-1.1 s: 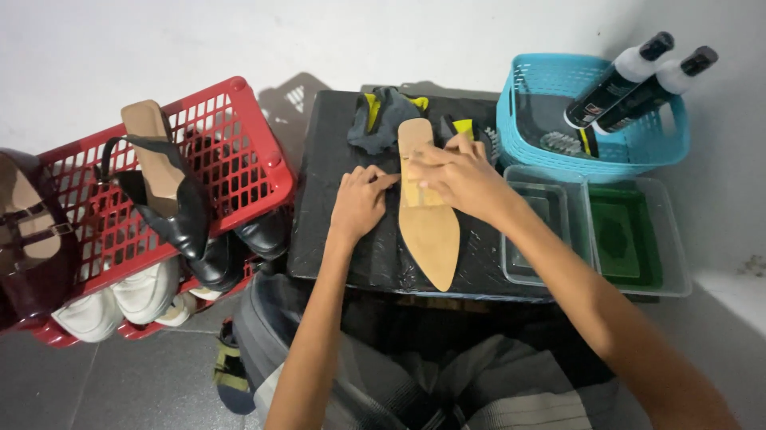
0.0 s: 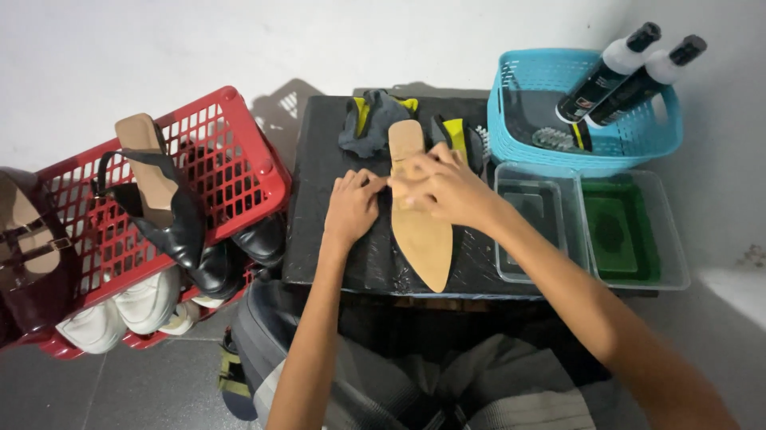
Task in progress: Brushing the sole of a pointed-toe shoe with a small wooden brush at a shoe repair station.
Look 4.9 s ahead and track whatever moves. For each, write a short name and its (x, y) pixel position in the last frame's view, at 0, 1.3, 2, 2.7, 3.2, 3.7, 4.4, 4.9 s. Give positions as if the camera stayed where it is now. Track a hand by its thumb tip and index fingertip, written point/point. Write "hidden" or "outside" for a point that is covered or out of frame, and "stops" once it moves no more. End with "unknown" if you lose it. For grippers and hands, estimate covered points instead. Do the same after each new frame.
small wooden brush: (413, 186) (409, 172) (411, 164) (416, 166) (416, 178) (418, 166) (437, 162) (431, 170)
right hand: (408, 205)/(405, 199) (391, 185)/(406, 168) (394, 178)/(400, 166) (402, 168)/(422, 173) (407, 191)/(403, 169) (409, 191)/(406, 163) (442, 185)/(428, 149) (435, 192)/(427, 161)

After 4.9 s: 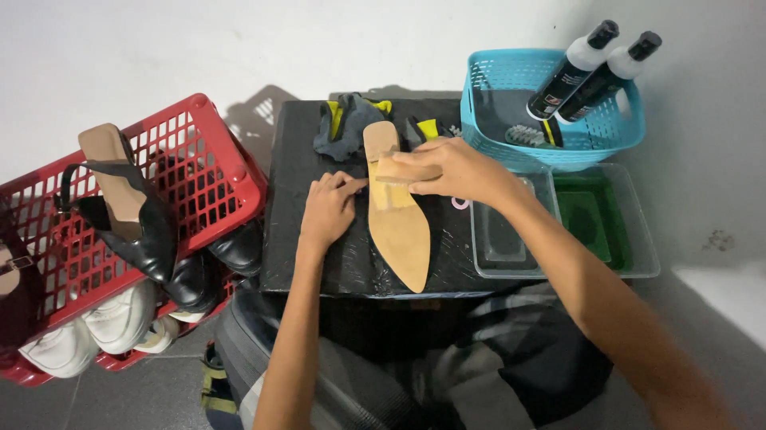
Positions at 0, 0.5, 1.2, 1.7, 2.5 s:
right hand: (411, 193)/(402, 163) (414, 211)/(409, 167) (412, 201)/(413, 160) (411, 187)/(417, 142) (413, 174)/(404, 156)

